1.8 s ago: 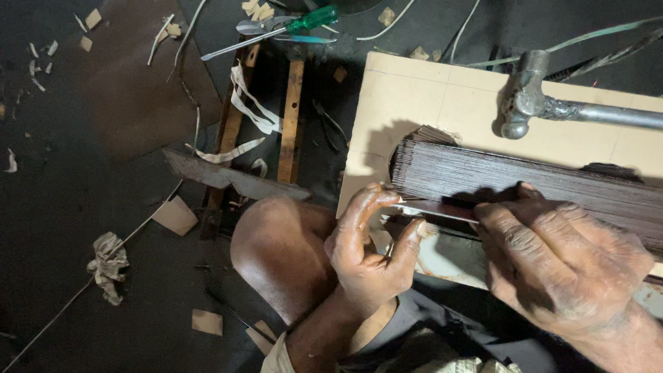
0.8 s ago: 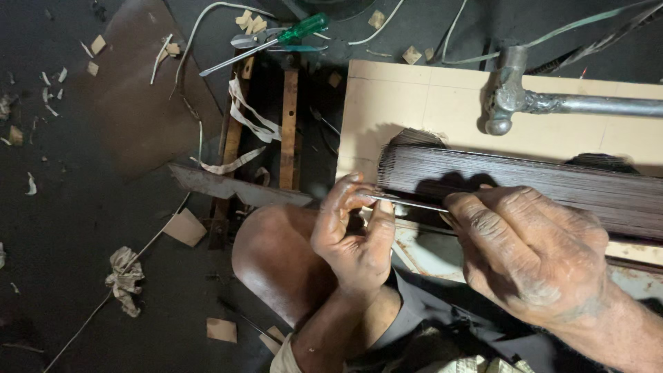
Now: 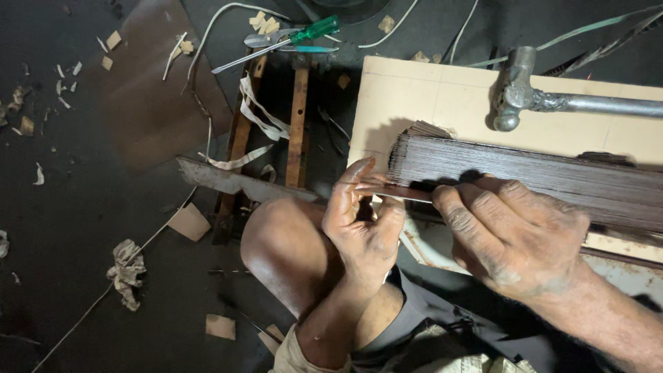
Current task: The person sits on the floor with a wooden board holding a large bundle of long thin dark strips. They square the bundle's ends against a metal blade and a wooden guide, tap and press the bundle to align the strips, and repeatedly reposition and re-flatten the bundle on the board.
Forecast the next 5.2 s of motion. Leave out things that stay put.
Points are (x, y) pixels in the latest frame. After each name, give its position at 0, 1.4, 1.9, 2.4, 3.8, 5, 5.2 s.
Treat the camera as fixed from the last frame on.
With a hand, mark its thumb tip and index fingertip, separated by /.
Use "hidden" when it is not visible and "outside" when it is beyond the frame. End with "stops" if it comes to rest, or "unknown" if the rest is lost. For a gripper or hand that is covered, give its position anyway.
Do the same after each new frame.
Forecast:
thin notched steel lamination strip: (425, 197) (585, 227) (578, 223) (571, 225) (594, 220) hidden hidden
thin notched steel lamination strip: (440, 247) (440, 247) (440, 247) (440, 247) (440, 247) (623, 312) (622, 297)
left hand: (396, 194)/(369, 160) (357, 176)/(359, 167) (383, 181)/(364, 167) (387, 192)/(370, 184) (450, 202)/(443, 192) (506, 298)/(547, 245) (492, 284)/(535, 234)
right hand: (462, 230)/(445, 185) outside (656, 241)/outside outside outside (606, 303)/(640, 279) (608, 293)/(635, 265)

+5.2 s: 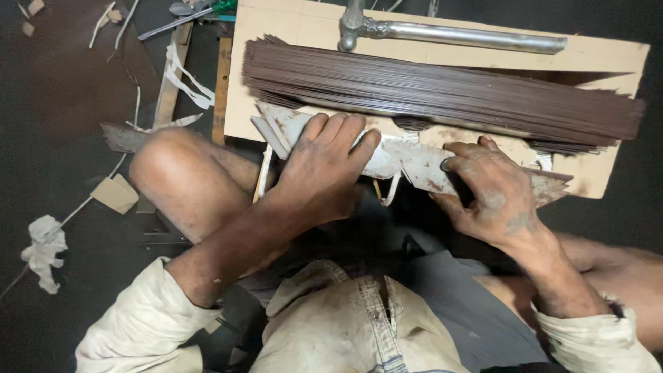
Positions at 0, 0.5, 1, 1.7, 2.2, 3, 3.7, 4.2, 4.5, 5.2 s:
thin notched steel lamination strip: (412, 162) (410, 162) (409, 163) (450, 156) (469, 148) (423, 132) (434, 124) (434, 129) (438, 128) (460, 129)
left hand: (354, 191)/(374, 136) (353, 179)/(367, 135) (357, 179)/(374, 130) (381, 129)/(400, 116) (514, 156)/(540, 132) (481, 186)/(477, 182) (511, 167)/(526, 154) (548, 162)/(582, 133) (560, 160)/(593, 130) (391, 122)/(382, 106)
right hand: (442, 194)/(451, 162) (439, 196)/(450, 154) (439, 206)/(447, 160) (585, 228)/(600, 210) (573, 178)/(593, 176) (549, 155)/(584, 155) (561, 152)/(592, 149) (551, 155)/(575, 154) (556, 159)/(577, 160) (558, 163)/(571, 144)

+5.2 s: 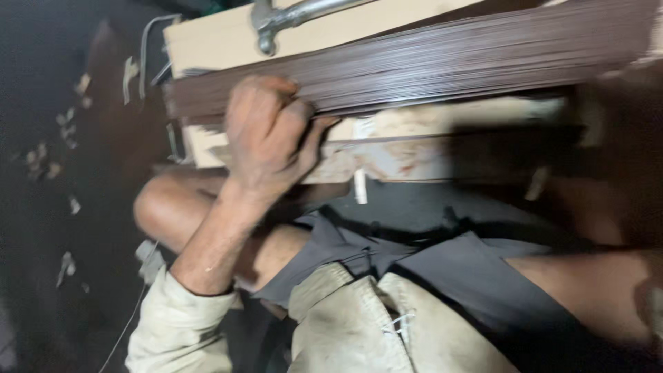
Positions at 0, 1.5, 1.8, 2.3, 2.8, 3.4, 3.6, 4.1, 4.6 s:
thin notched steel lamination strip: (414, 102) (382, 109) (378, 107) (382, 107) hidden hidden hidden hidden hidden
thin notched steel lamination strip: (378, 161) (378, 161) (378, 161) (378, 161) (378, 161) (368, 153) (363, 154) stops
left hand: (327, 119)/(304, 108) (325, 115)/(306, 102) (315, 123)/(313, 119) (303, 129)/(306, 125) (307, 124)/(302, 89) (339, 179)/(336, 139) (340, 186)/(335, 136) (345, 187)/(332, 132) (322, 173)/(303, 120)
right hand: (542, 117)/(547, 91) (477, 139)/(474, 103) (483, 142)/(480, 103) (492, 151)/(491, 108) (487, 116)/(484, 93) (387, 169)/(387, 138) (385, 170)/(383, 136) (397, 169)/(385, 137) (383, 172)/(381, 124)

